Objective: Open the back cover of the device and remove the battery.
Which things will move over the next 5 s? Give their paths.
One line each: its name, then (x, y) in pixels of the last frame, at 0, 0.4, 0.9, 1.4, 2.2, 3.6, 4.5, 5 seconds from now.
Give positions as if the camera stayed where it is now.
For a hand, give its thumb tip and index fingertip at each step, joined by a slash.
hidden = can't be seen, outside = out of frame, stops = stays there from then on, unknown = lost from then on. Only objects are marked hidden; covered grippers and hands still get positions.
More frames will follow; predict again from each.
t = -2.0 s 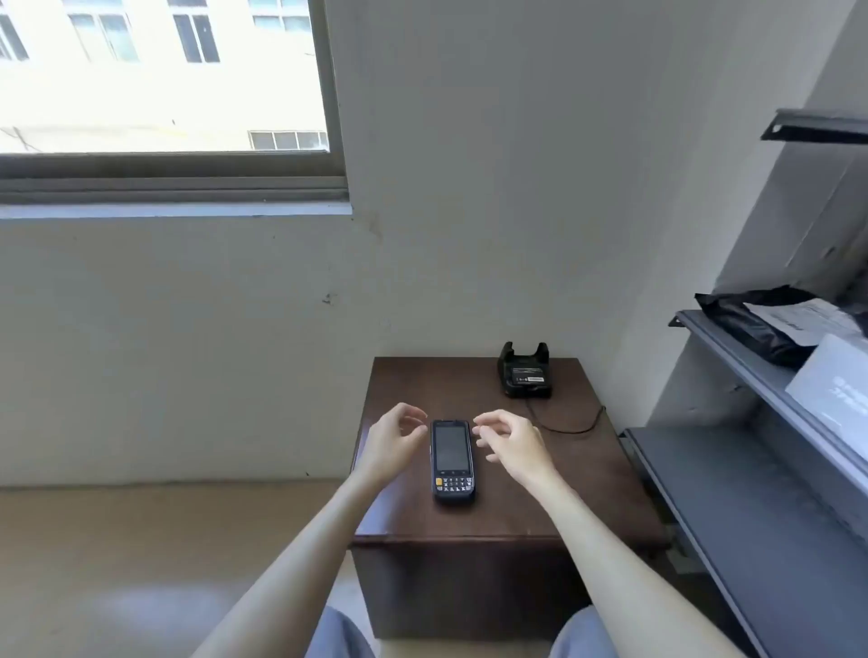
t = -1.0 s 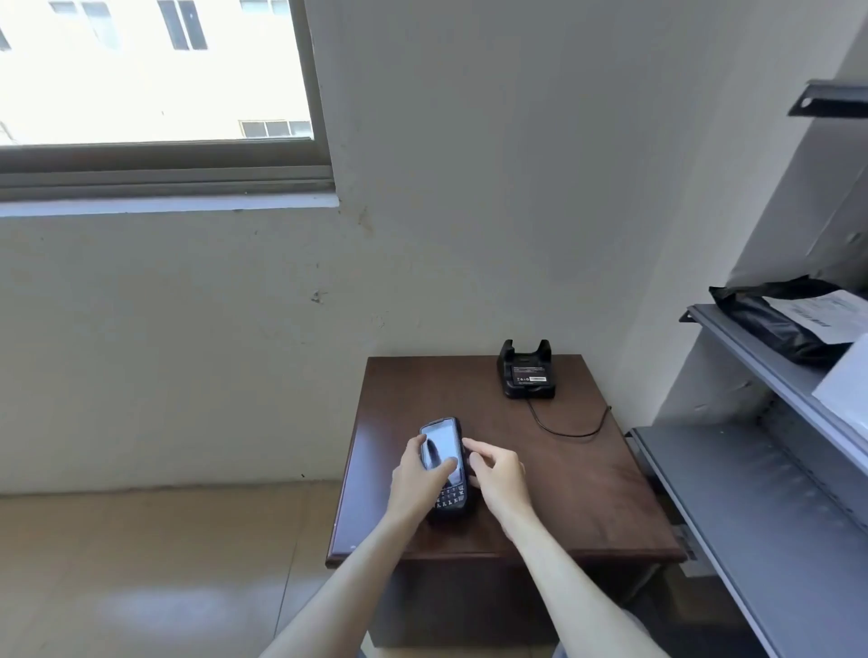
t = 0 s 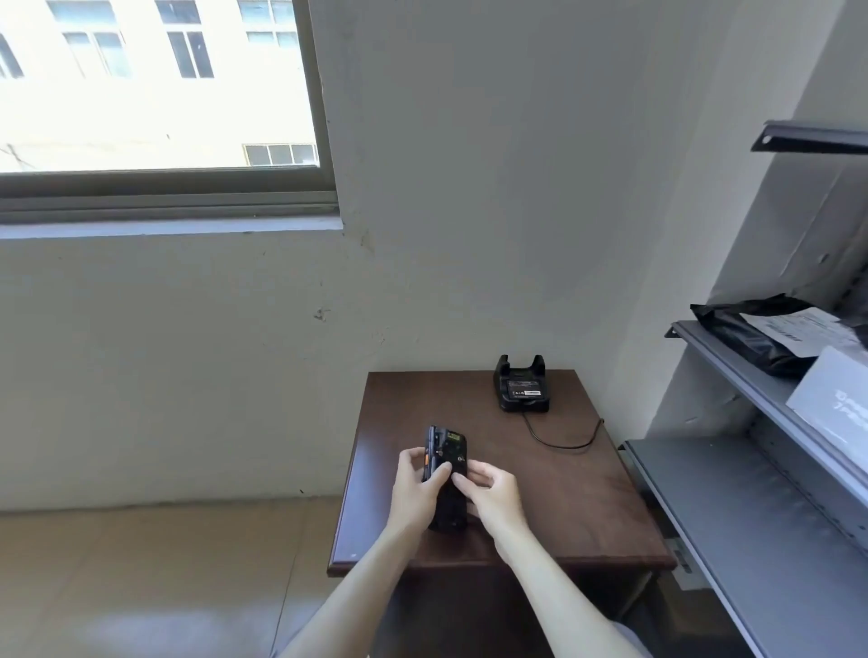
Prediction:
left hand: (447, 467)/(434, 457) (447, 467)/(436, 460) (445, 467)/(435, 462) (457, 462)/(444, 429) (458, 463)/(444, 431) (433, 457)/(430, 460) (433, 451)/(428, 458) (413, 464)/(434, 454)
right hand: (455, 480)/(453, 464) (455, 477)/(457, 460) (453, 475)/(466, 461) (467, 458)/(467, 460) (465, 454)/(467, 455) (458, 470)/(462, 457) (458, 470)/(461, 458) (457, 461)/(448, 460)

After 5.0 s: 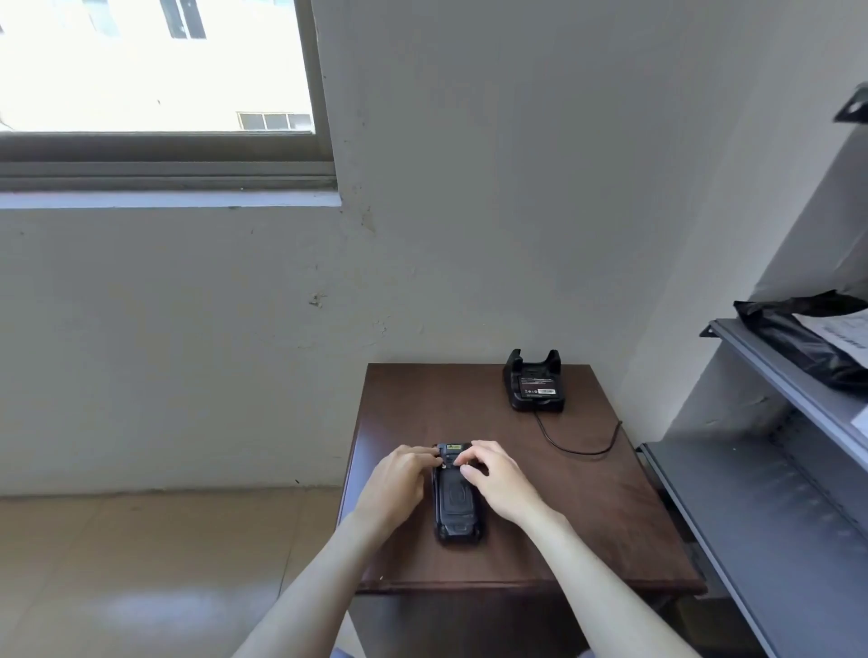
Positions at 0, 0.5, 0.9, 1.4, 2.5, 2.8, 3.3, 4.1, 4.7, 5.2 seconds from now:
black back cover: (458, 502) (457, 499) (456, 482) (441, 481) (398, 496) (393, 489) stops
black rectangular battery with label: hidden hidden hidden (458, 502) (458, 502) (458, 502) (458, 497) (461, 495) (490, 485) (510, 496)
left hand: (417, 471)/(440, 459) (414, 463)/(441, 454) (419, 455)/(440, 431) (449, 515)/(443, 437) (417, 529)/(404, 455) (450, 508)/(446, 464) (459, 514)/(456, 468) (461, 519)/(460, 470) (479, 512)/(469, 449) (481, 527)/(462, 450)
right hand: (465, 468)/(455, 467) (457, 465)/(457, 465) (462, 450)/(460, 449) (451, 445)/(448, 442) (466, 494)/(460, 478) (467, 513)/(462, 475) (467, 515)/(466, 478) (475, 498)/(479, 498) (494, 484)/(513, 487) (511, 493)/(526, 495)

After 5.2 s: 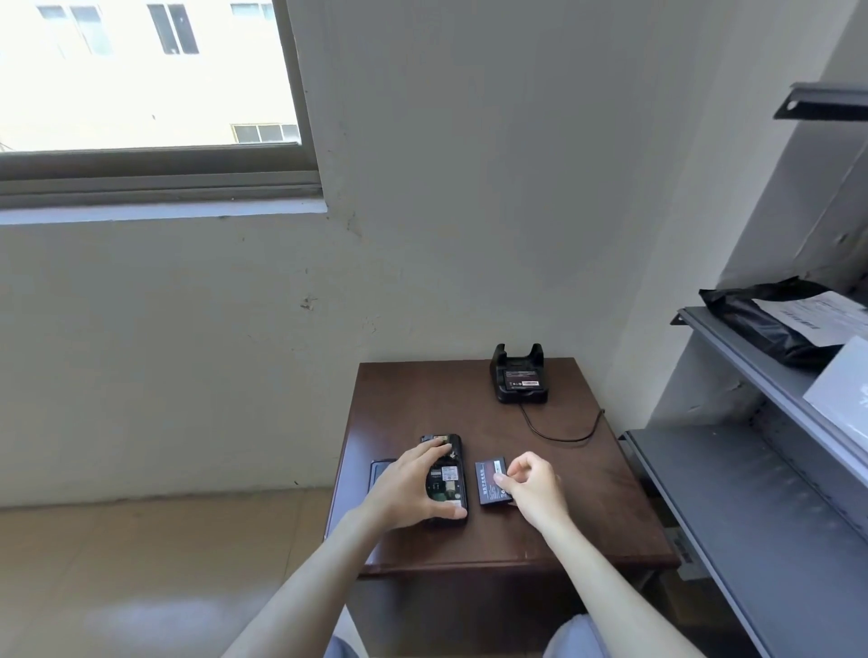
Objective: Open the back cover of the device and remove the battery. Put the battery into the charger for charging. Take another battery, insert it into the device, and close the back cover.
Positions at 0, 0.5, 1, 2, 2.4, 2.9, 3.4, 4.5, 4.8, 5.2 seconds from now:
black rectangular battery with label: (522, 379) (522, 379) (522, 379) (520, 377) (521, 373) (510, 371) (478, 409) (449, 457) (450, 465) (442, 484)
left hand: (465, 510)/(447, 439) (465, 504)/(447, 441) (478, 434)/(476, 405) (501, 402)/(502, 367) (504, 406)/(503, 367) (500, 393)/(486, 354) (476, 425)/(460, 390) (460, 492)/(436, 455) (451, 498)/(442, 430) (447, 513)/(431, 458)
right hand: (495, 478)/(509, 480) (501, 478)/(515, 479) (527, 419)/(521, 416) (523, 387)/(520, 375) (524, 382)/(528, 376) (511, 380)/(515, 372) (481, 418)/(477, 409) (459, 454)/(458, 442) (459, 451)/(462, 440) (453, 473)/(452, 457)

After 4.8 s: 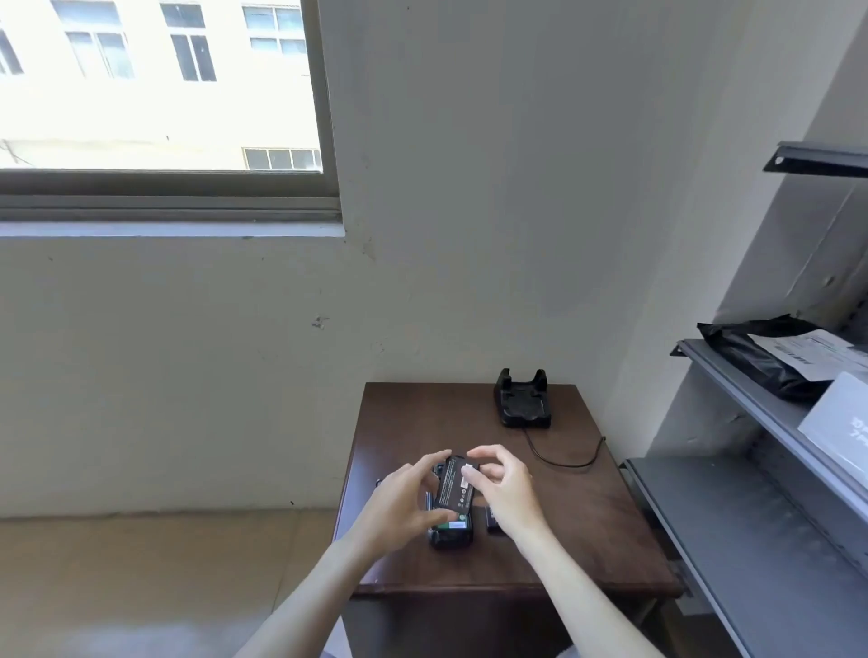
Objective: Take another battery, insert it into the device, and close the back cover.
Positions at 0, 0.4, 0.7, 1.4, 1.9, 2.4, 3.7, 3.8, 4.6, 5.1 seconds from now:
black back cover: hidden hidden hidden hidden hidden (403, 503) (448, 491) (450, 492) (450, 500) (448, 509)
black rectangular battery with label: (457, 484) (448, 504) (449, 505) (448, 501) (448, 503) (448, 504) hidden hidden hidden hidden
left hand: (458, 517)/(449, 450) (453, 533)/(437, 478) (460, 529)/(440, 483) (454, 519)/(436, 481) (453, 520)/(434, 484) (436, 507)/(422, 468) (456, 519)/(449, 452) (452, 524)/(451, 453) (444, 529)/(443, 466) (446, 526)/(436, 464)
right hand: (466, 471)/(470, 460) (460, 493)/(459, 477) (461, 522)/(457, 487) (460, 517)/(453, 487) (459, 512)/(453, 491) (463, 497)/(462, 479) (460, 495)/(468, 454) (465, 502)/(470, 460) (463, 508)/(459, 466) (459, 493)/(456, 471)

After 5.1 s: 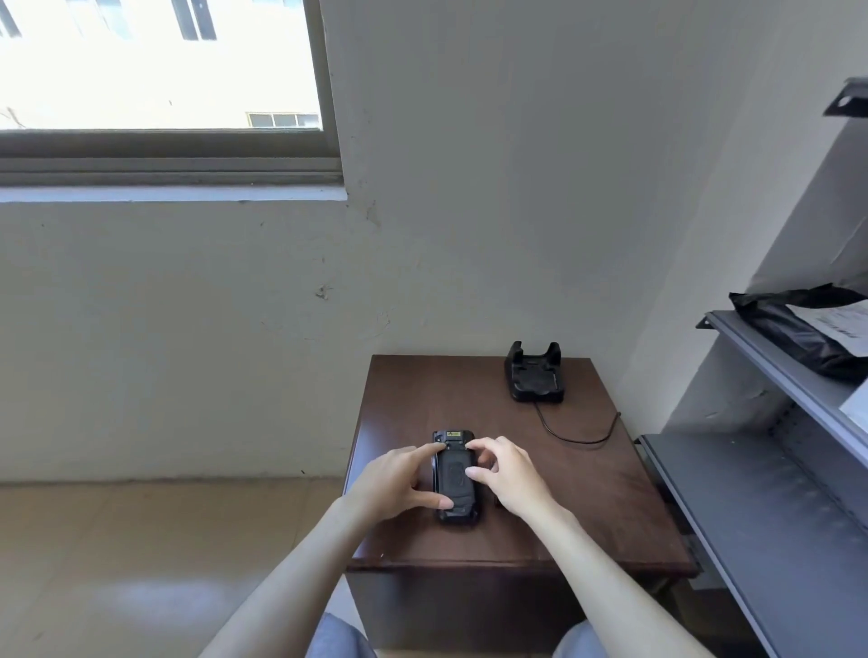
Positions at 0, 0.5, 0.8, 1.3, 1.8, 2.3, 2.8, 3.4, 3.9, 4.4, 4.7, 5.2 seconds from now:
black rectangular battery with label: (502, 488) (502, 488) (502, 488) (502, 488) (502, 488) (502, 488) (502, 488) hidden hidden (509, 485) (517, 490) (528, 490)
left hand: (453, 502)/(444, 440) (460, 487)/(444, 450) (454, 481)/(449, 467) (455, 485)/(451, 469) (457, 474)/(453, 461) (459, 480)/(454, 465) (446, 452)/(440, 446) (449, 452)/(437, 448) (447, 454)/(438, 460) (450, 469)/(435, 452) (454, 474)/(437, 448) (490, 473)/(442, 430)
right hand: (467, 469)/(464, 447) (474, 468)/(466, 455) (479, 473)/(466, 457) (473, 449)/(468, 447) (465, 453)/(468, 446) (467, 451)/(470, 454) (463, 457)/(467, 440) (465, 460)/(469, 449) (464, 459)/(467, 454) (489, 490)/(487, 461) (500, 508)/(494, 465) (503, 474)/(502, 442)

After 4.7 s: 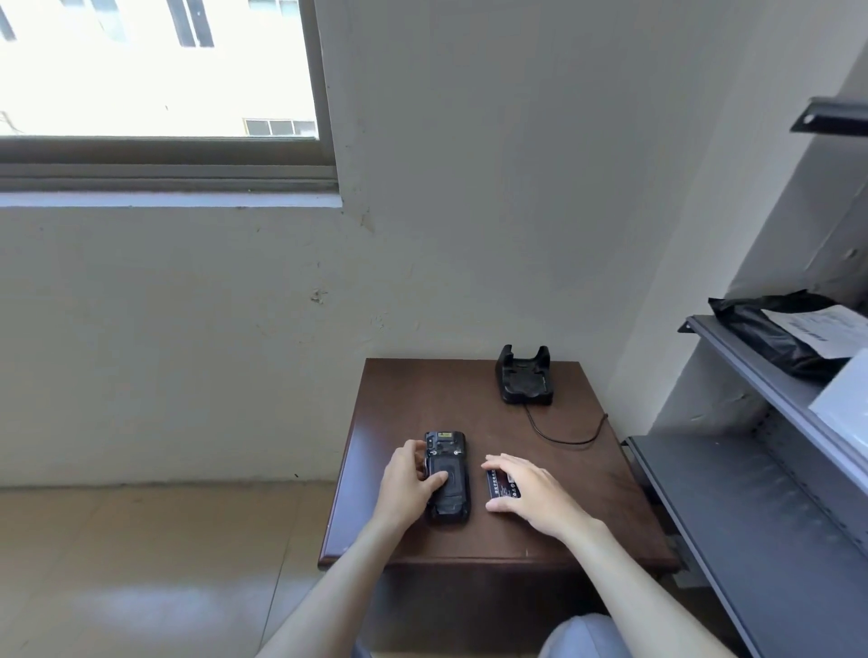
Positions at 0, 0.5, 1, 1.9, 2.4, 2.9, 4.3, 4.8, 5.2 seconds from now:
left hand: (445, 474)/(429, 448) (480, 472)/(433, 431) (470, 458)/(430, 421) (434, 465)/(432, 452) (435, 464)/(428, 460) stops
right hand: (489, 506)/(483, 465) (492, 473)/(492, 442) (489, 459)/(484, 437) (449, 472)/(451, 460) (450, 468)/(465, 459) stops

